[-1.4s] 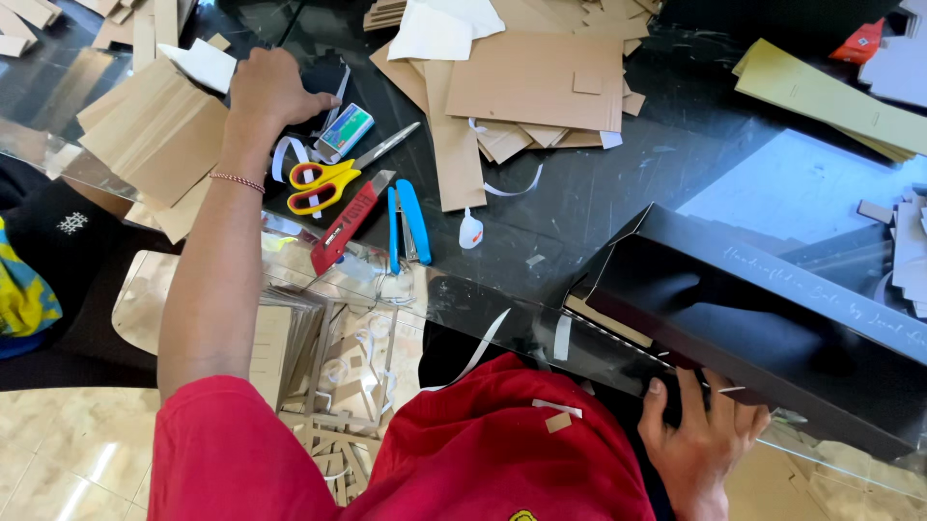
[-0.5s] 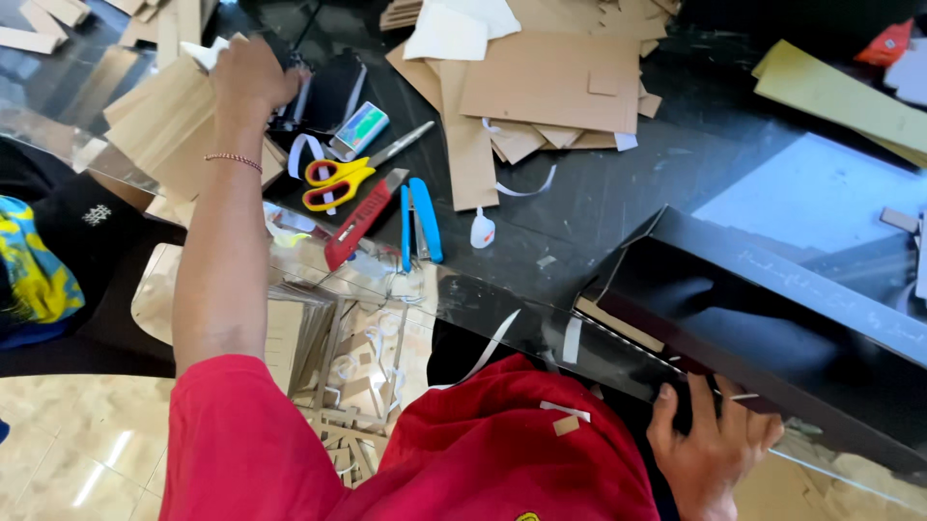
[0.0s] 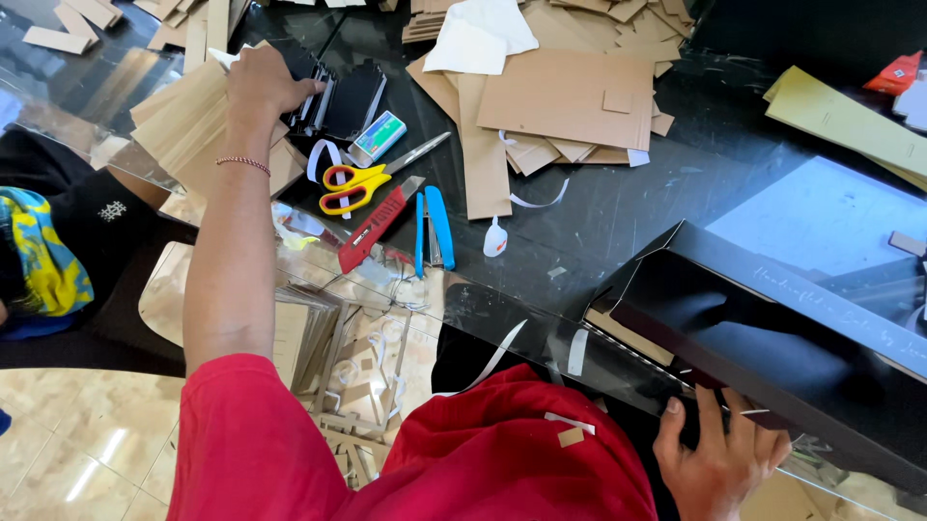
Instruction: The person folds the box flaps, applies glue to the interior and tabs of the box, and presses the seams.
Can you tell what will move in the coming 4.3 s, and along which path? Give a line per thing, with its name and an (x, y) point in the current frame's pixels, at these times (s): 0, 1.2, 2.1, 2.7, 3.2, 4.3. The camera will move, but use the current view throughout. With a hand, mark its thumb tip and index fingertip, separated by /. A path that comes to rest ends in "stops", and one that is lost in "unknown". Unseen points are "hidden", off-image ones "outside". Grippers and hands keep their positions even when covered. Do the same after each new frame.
small black die-cut card insert: (294, 65) (452, 292) (596, 408) (600, 414) (608, 422) (615, 411)
left hand: (327, 85)/(280, 92) (493, 327)/(453, 306) (594, 420)/(589, 420) (602, 421)/(602, 419) (610, 433)/(600, 433) (615, 435)/(619, 380)
right hand: (679, 398)/(699, 384) (679, 400)/(696, 391) (618, 421)/(660, 402) (627, 414)/(647, 400) (627, 418)/(614, 410) (618, 428)/(633, 418)

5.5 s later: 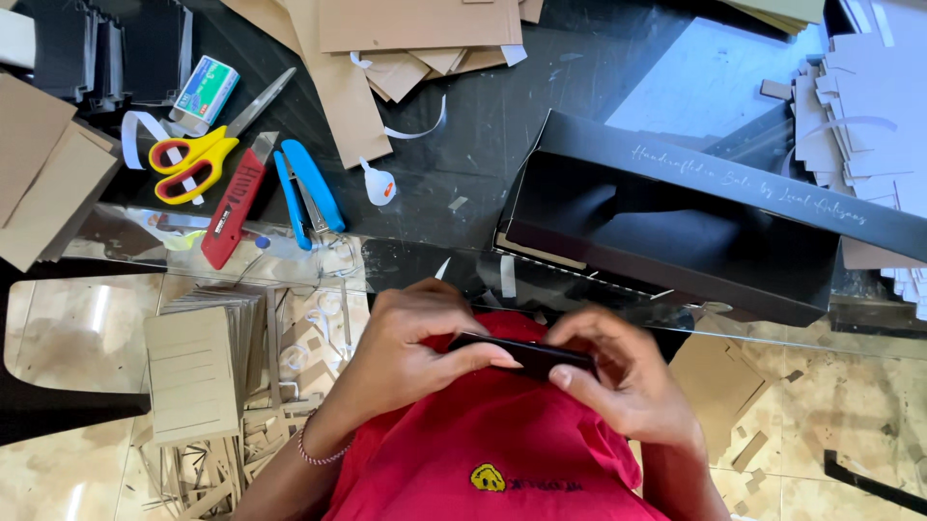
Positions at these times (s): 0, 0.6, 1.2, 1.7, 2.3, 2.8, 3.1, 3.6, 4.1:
small black die-cut card insert: (521, 355) (527, 328) (539, 325) (549, 323) (553, 348) (549, 304) (544, 278) (547, 267) (550, 265)
left hand: (515, 359)/(495, 356) (525, 336)/(507, 300) (527, 338)/(514, 283) (530, 358)/(527, 306) (514, 345)/(530, 346) (498, 311)/(489, 276) (501, 281)/(494, 244) (525, 262)/(511, 240) (538, 275)/(524, 232)
right hand: (553, 372)/(551, 346) (538, 352)/(569, 351) (540, 338)/(549, 339) (540, 341)/(549, 332) (539, 351)/(548, 347) (580, 330)/(614, 293) (571, 318)/(588, 317) (590, 286)/(595, 282) (589, 280)/(598, 279)

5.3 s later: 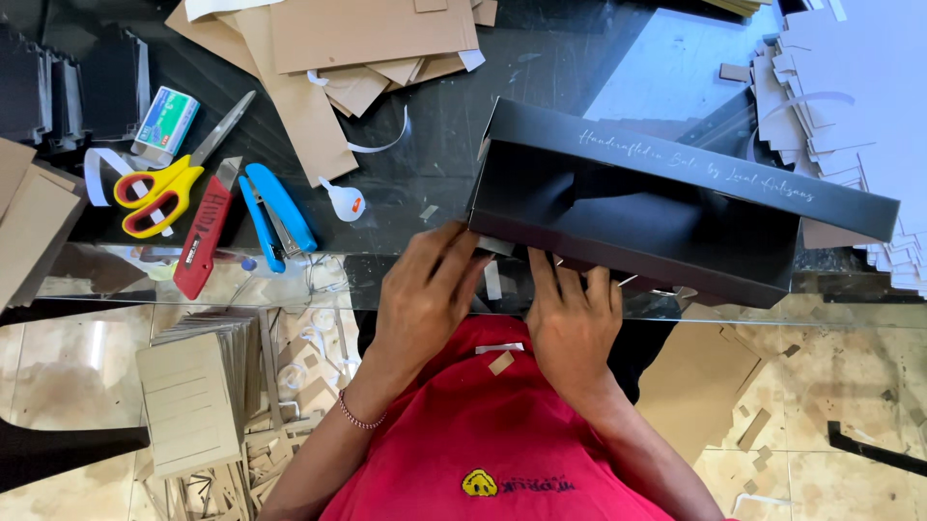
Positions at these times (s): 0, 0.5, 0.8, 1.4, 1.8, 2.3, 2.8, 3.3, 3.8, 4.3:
long black gift box with script lettering: (655, 203) (654, 198) (651, 194) (655, 184) (655, 183) (661, 180) (661, 181) (660, 179) (660, 172) (664, 165)
small black die-cut card insert: (510, 250) (505, 244) (498, 240) (502, 240) (505, 240) (508, 240) (500, 239) (495, 232) (494, 226) (494, 220)
left hand: (484, 255)/(480, 235) (486, 256)/(478, 230) (482, 252)/(476, 226) (476, 240)/(486, 223) (475, 239)/(488, 222) (492, 237)/(480, 213) (486, 241)/(484, 214) (479, 238)/(483, 223) (483, 239)/(474, 220) (479, 233)/(479, 217)
right hand: (551, 271)/(533, 252) (544, 273)/(525, 241) (522, 273)/(514, 238) (516, 252)/(497, 217) (532, 248)/(508, 228) (540, 231)/(523, 226) (537, 239)/(510, 227) (531, 238)/(503, 223) (528, 235)/(505, 220) (525, 231)/(502, 211)

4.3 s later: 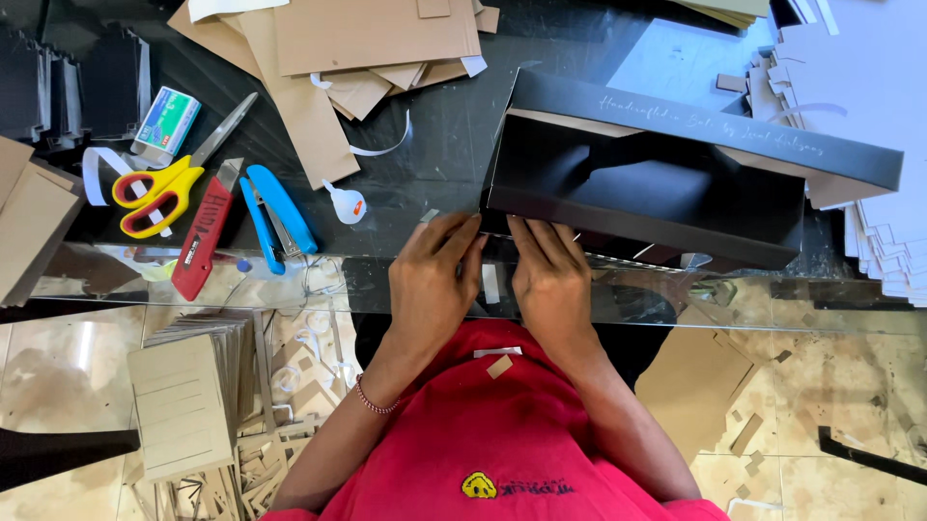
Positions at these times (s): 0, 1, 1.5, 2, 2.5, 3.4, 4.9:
long black gift box with script lettering: (666, 171) (672, 159) (676, 164) (675, 158) stops
small black die-cut card insert: (497, 223) (500, 201) (501, 203) hidden hidden hidden hidden
left hand: (481, 236)/(482, 219) (484, 214)/(494, 143) (492, 216)/(504, 149) (498, 231)/(515, 209) (508, 225)/(537, 191) (508, 228)/(530, 191) (467, 235)/(486, 203)
right hand: (527, 234)/(505, 214) (524, 223)/(516, 201) (534, 229)/(517, 208) (530, 233)/(520, 208) (533, 239)/(529, 213) (536, 236)/(538, 209) (540, 243)/(549, 224)

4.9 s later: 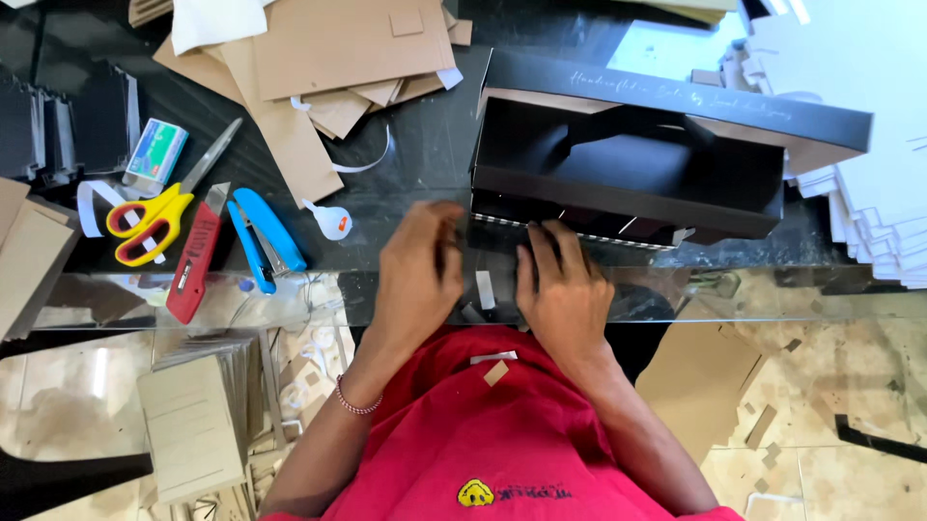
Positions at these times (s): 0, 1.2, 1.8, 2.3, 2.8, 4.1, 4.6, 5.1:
long black gift box with script lettering: (645, 151) (608, 231) (605, 225) (605, 222) (605, 222) (608, 208) (616, 207) (612, 223)
small black die-cut card insert: hidden hidden hidden hidden hidden (531, 313) (556, 332) (572, 326)
small white glue bottle: (332, 221) (332, 221) (332, 221) (332, 221) (332, 221) (332, 221) (332, 221) (351, 276)
left hand: (447, 243)/(463, 211) (490, 279)/(497, 288) (507, 284)/(510, 286) (501, 279)/(504, 280) (510, 282)/(513, 282) (516, 352)/(530, 345) (363, 261)/(314, 262) (371, 273)/(370, 249)
right hand: (522, 246)/(529, 227) (552, 292)/(552, 308) (552, 293)/(553, 305) (552, 292)/(553, 304) (557, 293)/(554, 301) (553, 282)/(548, 290) (556, 325)/(565, 331) (579, 322)/(571, 301)

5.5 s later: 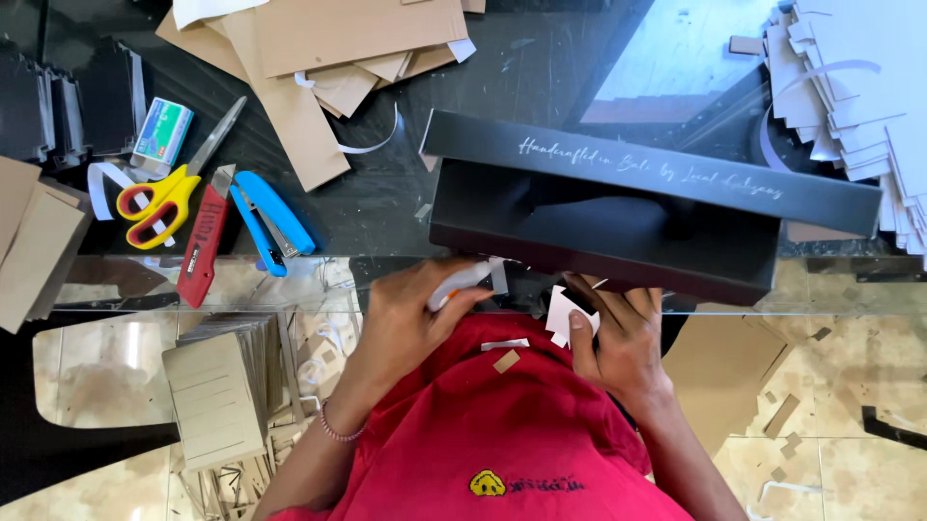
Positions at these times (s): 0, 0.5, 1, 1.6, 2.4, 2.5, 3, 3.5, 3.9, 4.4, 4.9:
long black gift box with script lettering: (620, 207) (605, 206) (608, 202) (608, 203) (605, 204) (605, 204) (608, 202) (605, 202) (607, 200) stops
small black die-cut card insert: (571, 314) (564, 310) (562, 311) (562, 311) (561, 311) (561, 311) (560, 311) (562, 310) (566, 309) (550, 346) (491, 308)
small white glue bottle: (461, 282) (475, 275) (455, 273) (433, 273) (464, 271) (449, 268) (463, 272) (442, 268) (372, 281) (333, 218) (327, 217)
left hand: (491, 293)/(478, 267) (505, 278)/(493, 260) (478, 277)/(466, 261) (457, 278)/(441, 259) (496, 271)/(473, 262) (478, 265)/(455, 256) (494, 269)/(474, 259) (468, 261)/(447, 248) (390, 280)/(381, 262) (343, 222)/(333, 201) (361, 240)/(289, 174)
right hand: (576, 313)/(567, 284) (565, 307)/(561, 283) (561, 310)/(564, 290) (564, 310)/(560, 282) (565, 310)/(561, 284) (563, 310)/(560, 284) (564, 308)/(560, 280) (561, 306)/(560, 281) (570, 305)/(564, 283) (543, 335)/(556, 327) (536, 324)/(521, 337)

